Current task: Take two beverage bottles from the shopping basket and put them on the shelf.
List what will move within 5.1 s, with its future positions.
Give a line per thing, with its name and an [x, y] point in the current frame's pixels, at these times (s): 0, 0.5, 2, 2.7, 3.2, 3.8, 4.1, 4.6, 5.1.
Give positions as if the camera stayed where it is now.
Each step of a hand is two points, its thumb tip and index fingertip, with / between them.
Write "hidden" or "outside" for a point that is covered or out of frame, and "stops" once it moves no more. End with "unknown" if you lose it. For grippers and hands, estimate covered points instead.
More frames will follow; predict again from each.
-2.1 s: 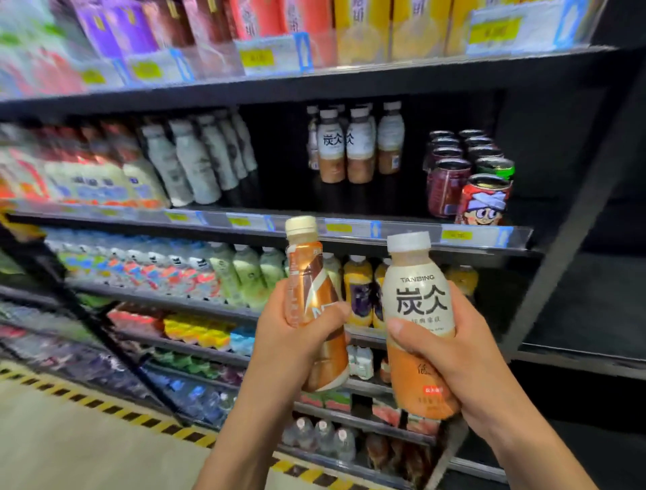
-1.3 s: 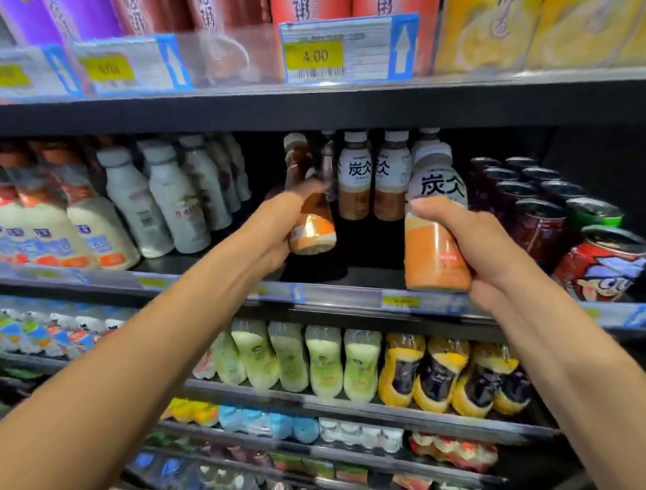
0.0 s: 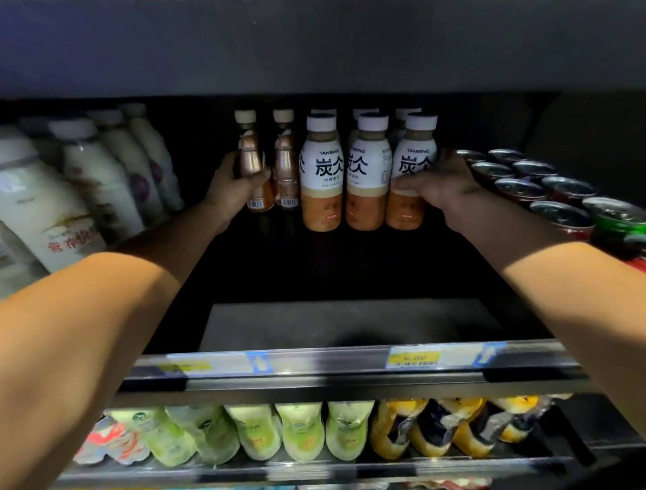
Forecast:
left hand: [269, 172]/[250, 155] [268, 172]/[238, 166] outside outside outside outside outside outside outside

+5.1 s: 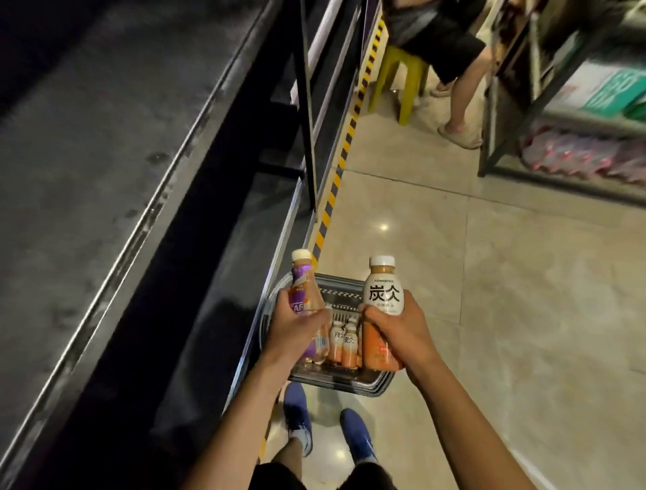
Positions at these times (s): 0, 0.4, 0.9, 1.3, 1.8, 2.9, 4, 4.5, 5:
purple Nescafe coffee bottle: [308, 306] [199, 435] hidden hidden hidden hidden hidden hidden hidden
white and orange Tanbing bottle: [383, 313] [337, 351] hidden hidden hidden hidden hidden hidden hidden
left hand: [331, 312]/[311, 288] [256, 417]/[196, 406] unknown
right hand: [361, 310]/[379, 299] [298, 356]/[317, 329] unknown

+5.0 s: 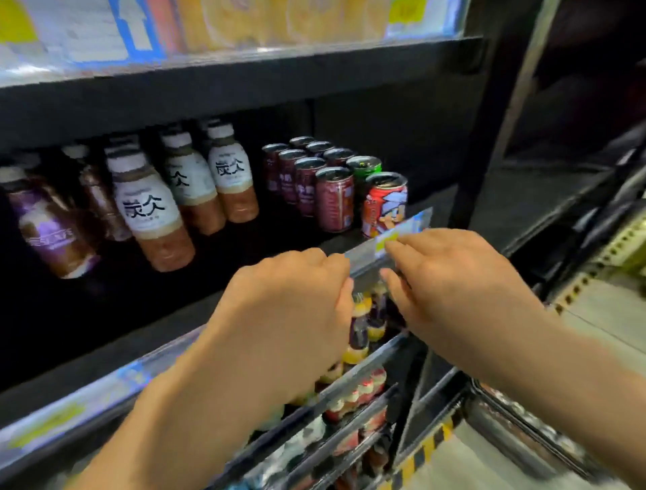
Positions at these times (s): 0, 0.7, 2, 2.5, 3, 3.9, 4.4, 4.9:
purple Nescafe coffee bottle: hidden hidden [495, 400] [490, 404] [540, 389] [628, 253] [585, 234] [484, 426]
white and orange Tanbing bottle: hidden [549, 444] [549, 444] [548, 447] [588, 420] outside [621, 218] [590, 332]
left hand: [345, 278]/[336, 294] [622, 318]/[620, 320] [507, 414]/[486, 400] [505, 415]/[478, 401] [552, 399]/[540, 394] outside/[626, 253] [614, 222]/[578, 228] [518, 376]/[466, 392]
right hand: [386, 267]/[397, 273] outside [536, 427]/[555, 450] [538, 429]/[542, 442] [574, 402]/[582, 416] outside [599, 211]/[587, 213] [568, 337]/[502, 308]

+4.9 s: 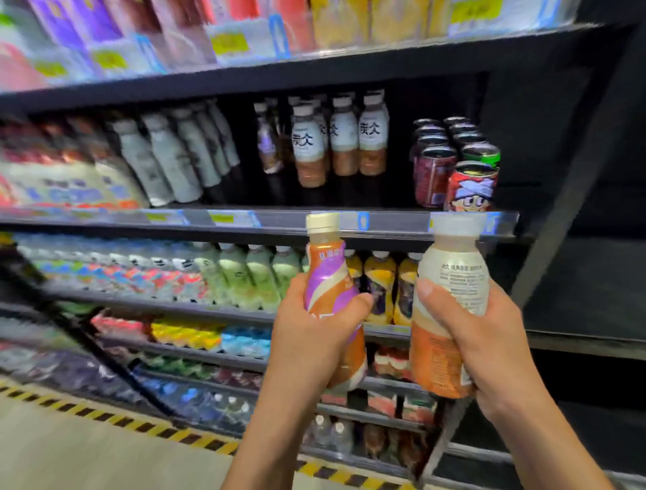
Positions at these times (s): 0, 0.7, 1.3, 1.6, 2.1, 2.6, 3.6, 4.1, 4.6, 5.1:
purple Nescafe coffee bottle: [334, 301] [244, 170] [273, 146] [277, 146] [284, 141] stops
white and orange Tanbing bottle: [450, 306] [320, 169] [328, 150] [331, 152] [335, 149] stops
left hand: [376, 297]/[346, 290] [266, 163]/[255, 168] [274, 126]/[263, 135] [287, 149]/[268, 142] [289, 144]/[277, 143] [288, 140]/[280, 140] [274, 151]/[281, 157] [372, 195]/[369, 209] [639, 484]/[635, 477] outside
right hand: [415, 288]/[424, 273] [295, 151]/[303, 159] [298, 137]/[321, 138] [307, 150]/[327, 144] [314, 161]/[339, 145] [318, 159]/[339, 141] [336, 163]/[343, 159] [426, 244]/[435, 247] outside outside

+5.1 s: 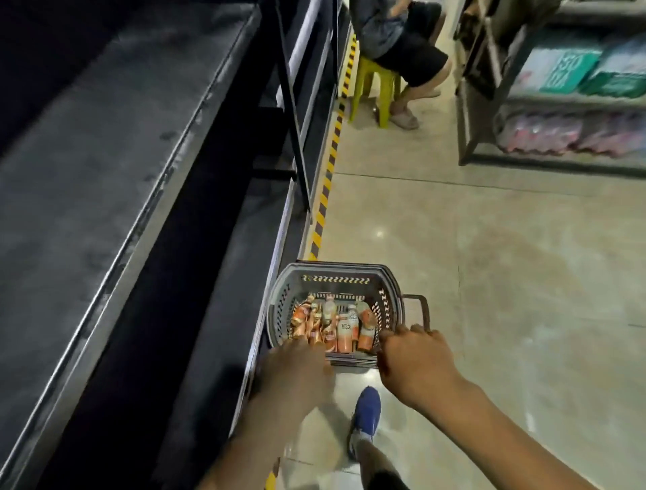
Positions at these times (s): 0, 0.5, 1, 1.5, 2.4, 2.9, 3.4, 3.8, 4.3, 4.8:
brown Nescafe coffee bottle: [302, 311] [302, 311] [302, 311] [308, 318] [331, 299] outside hidden hidden hidden hidden
white and orange Tanbing bottle: [344, 333] [344, 333] [344, 333] [348, 330] [397, 268] [250, 405] hidden hidden hidden hidden
left hand: [329, 358]/[322, 357] [314, 315]/[310, 319] [315, 309]/[307, 304] [318, 315]/[306, 309] [348, 286]/[322, 282] outside unknown
right hand: [382, 357]/[381, 334] [361, 338]/[361, 322] [335, 326]/[349, 328] [339, 325]/[352, 326] [375, 265]/[388, 253] [193, 434]/[214, 368] unknown

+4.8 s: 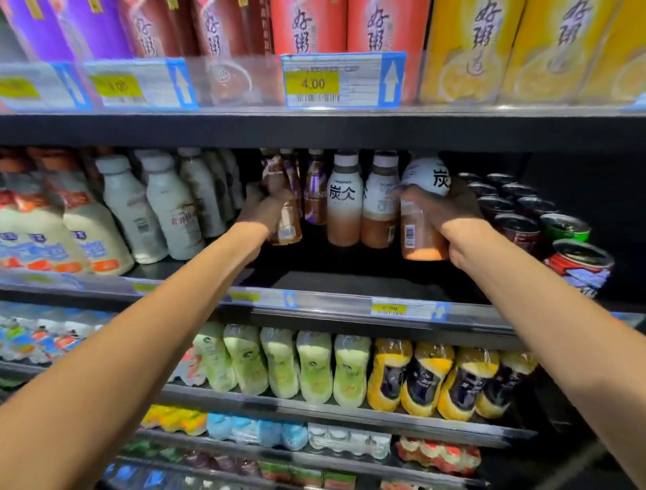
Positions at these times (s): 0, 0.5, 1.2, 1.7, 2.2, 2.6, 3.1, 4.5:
brown Nescafe coffee bottle: [281, 200] [307, 196] [314, 194] [317, 194] [313, 192] [313, 192] hidden hidden
left hand: [292, 187]/[276, 188] [321, 210]/[303, 191] [324, 207]/[310, 188] [323, 214]/[317, 195] [319, 223]/[311, 226] [456, 355]/[451, 353] outside outside
right hand: [395, 187]/[414, 180] [393, 210]/[421, 194] [394, 211]/[416, 198] [399, 209]/[428, 196] [398, 233]/[415, 253] [553, 387]/[573, 429] outside outside

